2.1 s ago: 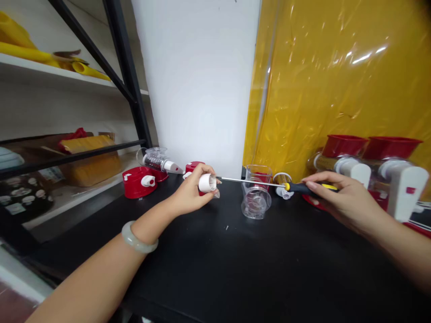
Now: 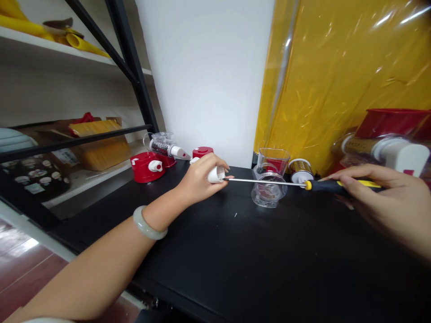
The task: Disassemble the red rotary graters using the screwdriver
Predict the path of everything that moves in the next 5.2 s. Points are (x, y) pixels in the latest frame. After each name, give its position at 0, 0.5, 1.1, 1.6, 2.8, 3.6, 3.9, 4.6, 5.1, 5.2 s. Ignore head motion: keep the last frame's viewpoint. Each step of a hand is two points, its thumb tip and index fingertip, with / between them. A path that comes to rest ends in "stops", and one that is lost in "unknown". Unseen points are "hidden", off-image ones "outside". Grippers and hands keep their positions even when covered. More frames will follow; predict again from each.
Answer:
black and yellow screwdriver: (308, 185) (305, 183) (307, 176) (302, 175) (298, 182) (302, 178) (297, 185) (298, 179) (297, 179) (297, 173)
left hand: (228, 177)/(227, 172) (229, 177)/(226, 172) (228, 174)/(225, 169) (223, 171)/(222, 166) (224, 172)/(223, 164) (225, 172)/(223, 165) (224, 170)/(221, 163) stops
right hand: (337, 179)/(333, 181) (361, 161)/(332, 171) (385, 154)/(347, 161) (358, 170)/(347, 156) (351, 162)/(325, 171) (345, 181)/(346, 161) (331, 174)/(321, 176) (339, 169)/(328, 173) (341, 168)/(329, 173) (334, 178)/(338, 162)

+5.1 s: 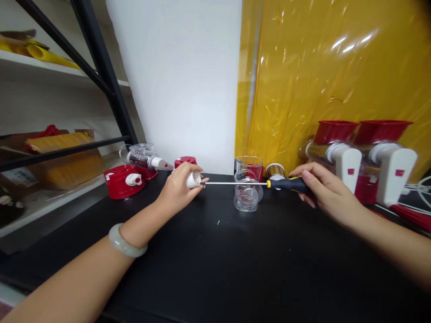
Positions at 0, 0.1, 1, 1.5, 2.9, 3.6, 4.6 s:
black and yellow screwdriver: (269, 184) (268, 179) (268, 192) (267, 189) (280, 181) (282, 185) (260, 210)
white crank arm with red grip: (193, 180) (193, 179) (192, 178) (191, 179) (195, 184) (199, 193) (190, 176)
left hand: (203, 180)/(200, 172) (203, 179)/(200, 172) (203, 179)/(199, 170) (200, 178)/(199, 169) (208, 185)/(209, 182) (213, 203)/(219, 185) (193, 164)/(185, 151)
right hand: (299, 172)/(294, 177) (295, 182)/(299, 167) (289, 187)/(285, 188) (283, 197)/(277, 190) (298, 185)/(293, 180) (300, 184)/(296, 184) (275, 210)/(273, 209)

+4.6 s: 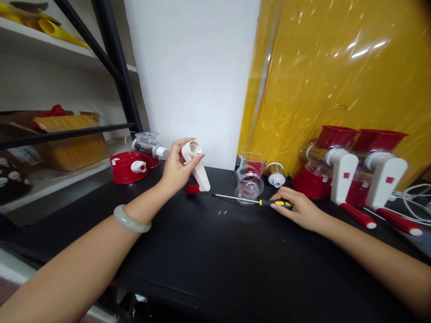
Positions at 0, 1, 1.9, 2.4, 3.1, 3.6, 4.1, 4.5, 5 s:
white crank arm with red grip: (197, 167) (171, 155) (173, 154) (174, 154) (172, 152) (193, 183) (195, 183) (200, 184) (200, 174)
clear plastic grater housing: (251, 179) (242, 178) (218, 163) (212, 163) (209, 154) stops
left hand: (201, 156)/(193, 143) (178, 144)/(167, 133) (180, 147)/(170, 132) (181, 148)/(172, 133) (180, 146)/(169, 131) (185, 151)/(203, 152) (185, 150)/(197, 153) (192, 165)/(206, 153) (199, 190)/(206, 156)
right hand: (273, 205)/(271, 204) (237, 167)/(235, 151) (211, 155)/(215, 141) (203, 156)/(209, 141) (200, 143)/(207, 129) (212, 165)/(211, 161) (206, 174)/(206, 168) (205, 174)/(212, 177) (208, 171)/(210, 185)

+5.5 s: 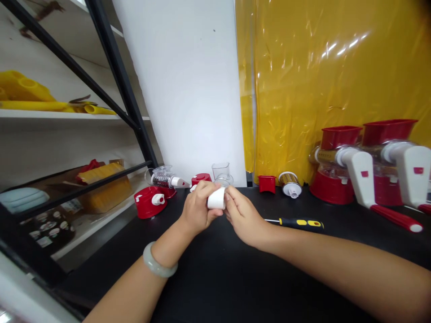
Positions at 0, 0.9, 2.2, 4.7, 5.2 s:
white crank arm with red grip: (216, 200) (180, 190) hidden (205, 235) (207, 227)
flat white crank cover: hidden (205, 228) (181, 229) hidden hidden
left hand: (223, 218)/(222, 186) (167, 164)/(184, 169) unknown
right hand: (223, 196)/(225, 206) (206, 212)/(215, 218) (190, 216)/(188, 218) (220, 222)/(221, 223) (222, 215)/(222, 217)

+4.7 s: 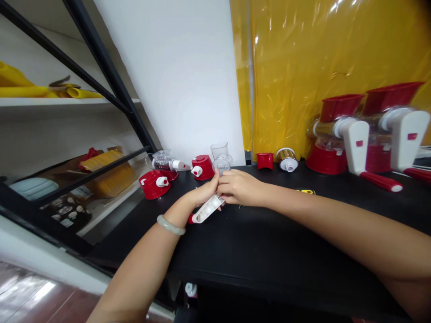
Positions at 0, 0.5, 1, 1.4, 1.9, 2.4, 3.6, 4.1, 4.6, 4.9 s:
white crank arm with red grip: (207, 208) (209, 202) (210, 195) (212, 198) (212, 199) (212, 197) (211, 203) (211, 204) (206, 196) (168, 183)
small red release latch: hidden hidden (218, 184) (221, 186) (221, 188) (221, 187) (222, 195) (226, 200) (232, 207) (232, 207)
right hand: (220, 196)/(221, 197) (222, 190)/(222, 192) (251, 199)/(248, 201) (240, 191)/(241, 190) (246, 194)/(244, 198) (235, 187)/(241, 189) (224, 196)/(227, 183) (224, 196)/(228, 183) (220, 185)/(223, 171) (223, 202)/(218, 197)

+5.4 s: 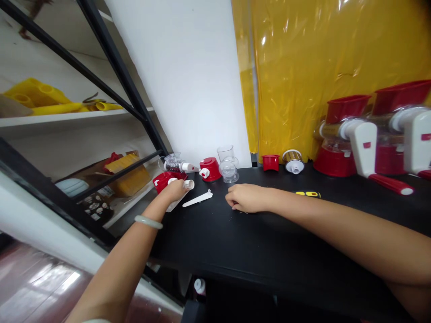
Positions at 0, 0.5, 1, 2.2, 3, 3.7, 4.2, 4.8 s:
white crank arm with red grip: (178, 196) (180, 198) (187, 188) stops
left hand: (189, 190)/(186, 188) (191, 190)/(186, 183) (198, 202)/(196, 200) (205, 199)/(199, 196) (216, 181)/(208, 177) (244, 178)/(242, 178) (247, 181)/(245, 182) (249, 182)/(246, 183)
right hand: (236, 207)/(236, 210) (236, 207)/(237, 209) (235, 210)/(237, 209) (233, 212)/(236, 209) (272, 140)/(274, 141) (333, 109)/(358, 87) (327, 119)/(375, 89) (327, 120)/(370, 90)

